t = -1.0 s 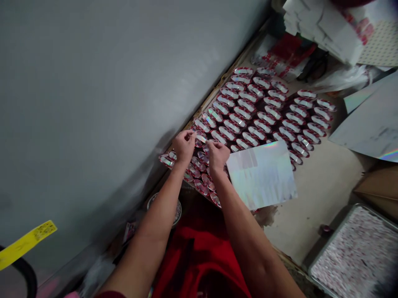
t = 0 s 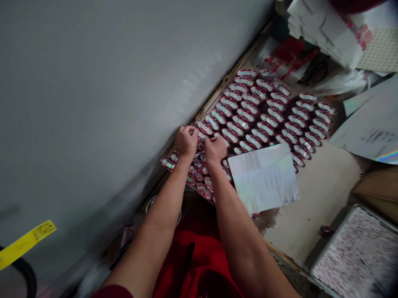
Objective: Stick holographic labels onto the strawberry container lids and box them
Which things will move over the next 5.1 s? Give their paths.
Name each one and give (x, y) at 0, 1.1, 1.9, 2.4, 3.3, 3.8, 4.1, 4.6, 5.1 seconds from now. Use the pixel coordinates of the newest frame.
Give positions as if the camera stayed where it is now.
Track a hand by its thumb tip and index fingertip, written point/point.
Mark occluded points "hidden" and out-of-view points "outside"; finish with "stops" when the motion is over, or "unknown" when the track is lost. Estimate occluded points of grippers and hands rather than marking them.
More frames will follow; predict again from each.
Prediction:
left hand: (196, 131)/(194, 128) (194, 150)/(190, 152) (191, 137)/(191, 139) (191, 137)/(191, 136) (231, 148)/(230, 143) (254, 163)/(252, 151) (247, 163)/(249, 156) (256, 156)/(255, 156) (252, 155)/(250, 155)
right hand: (208, 140)/(207, 142) (208, 136)/(213, 143) (204, 146)/(208, 148) (204, 146)/(207, 146) (286, 182)/(286, 182) (271, 180)/(271, 172) (269, 179)/(267, 172) (267, 163)/(260, 151) (279, 178)/(272, 179)

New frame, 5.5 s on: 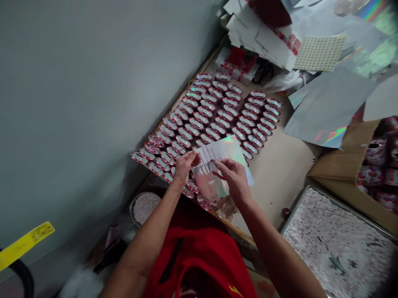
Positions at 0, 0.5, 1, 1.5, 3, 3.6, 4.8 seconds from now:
small holographic label: (205, 163) (196, 167) (200, 171) (195, 169) (156, 142) (156, 142) (152, 143)
small holographic label: hidden hidden (203, 184) (202, 192) (158, 157) hidden (153, 154)
left hand: (195, 150)/(199, 155) (196, 173)/(195, 166) (195, 172)/(199, 167) (187, 163)/(191, 167) (150, 137)/(152, 138) (150, 138)/(151, 137) (143, 154)/(145, 156)
right hand: (215, 161)/(213, 166) (200, 166)/(201, 167) (206, 169)/(207, 171) (199, 173)/(203, 176) (161, 144)/(163, 148) (161, 145)/(168, 147) unknown

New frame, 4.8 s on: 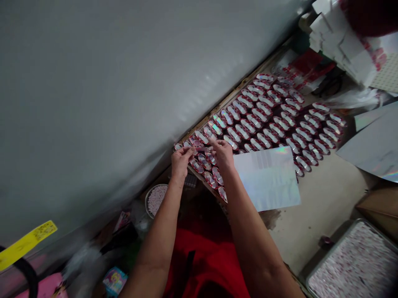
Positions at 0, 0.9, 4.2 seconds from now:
small holographic label: (204, 149) (197, 143) hidden
left hand: (197, 147)/(194, 149) (193, 138)/(193, 138) unknown

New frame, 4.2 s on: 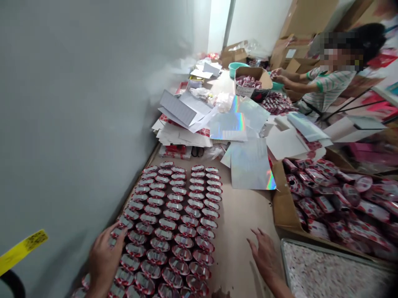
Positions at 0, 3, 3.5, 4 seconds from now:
white strawberry-print folding box: hidden (131, 133) (161, 127) (215, 116)
stack of flat strawberry-print boxes: (183, 132) (186, 127) (216, 141) (259, 161)
right hand: (250, 237)/(249, 232) (200, 139)/(199, 139) unknown

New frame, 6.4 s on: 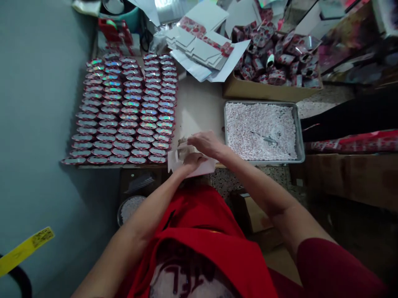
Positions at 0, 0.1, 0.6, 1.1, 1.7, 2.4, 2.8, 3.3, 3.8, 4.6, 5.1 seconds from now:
white strawberry-print folding box: (192, 159) (192, 158) (194, 154) (204, 152) (201, 154) (200, 157) (208, 164) (207, 120) (204, 125) stops
pair of strawberry containers: hidden hidden hidden hidden hidden hidden hidden hidden (160, 155) (199, 133) (205, 123)
left hand: (205, 158)/(203, 162) (204, 155)/(202, 158) (181, 165)/(170, 162) (194, 159)/(197, 152) (190, 156)/(191, 150) (182, 156)/(181, 158) (179, 159)/(183, 166) (186, 140)/(186, 135) (133, 160)/(143, 153) (139, 160)/(151, 153) (136, 160)/(146, 154)
right hand: (191, 141)/(192, 145) (194, 144)/(194, 146) (214, 154)/(210, 144) (213, 144)/(215, 135) (209, 144)/(202, 145) (204, 157)/(194, 142) (205, 155)/(202, 154) (210, 142)/(198, 142) (165, 170)/(163, 152) (197, 137)/(195, 124) (207, 130)/(202, 120)

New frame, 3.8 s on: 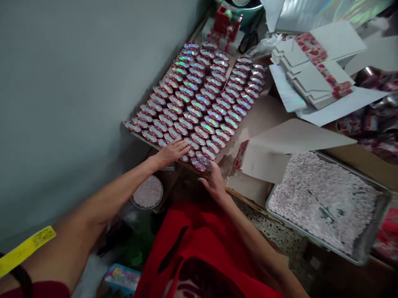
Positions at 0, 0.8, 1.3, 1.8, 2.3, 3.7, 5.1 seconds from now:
pair of strawberry containers: (203, 161) (257, 164) (262, 152) (272, 155) (272, 155) (272, 153) (261, 146)
pair of strawberry containers: hidden (186, 151) (181, 151) (188, 157) (187, 155) (222, 149) (277, 154)
left hand: (179, 153)/(190, 151) (182, 153)/(195, 154) (179, 152)/(190, 152) (191, 164)/(192, 151) (192, 163)/(189, 148) (235, 157)/(230, 148) (188, 141)/(196, 134)
right hand: (202, 179)/(209, 161) (255, 169)/(261, 155) (263, 162)/(263, 149) (276, 161)/(296, 153) (282, 166)/(281, 164) (275, 160)/(282, 148) (206, 154)/(217, 142)

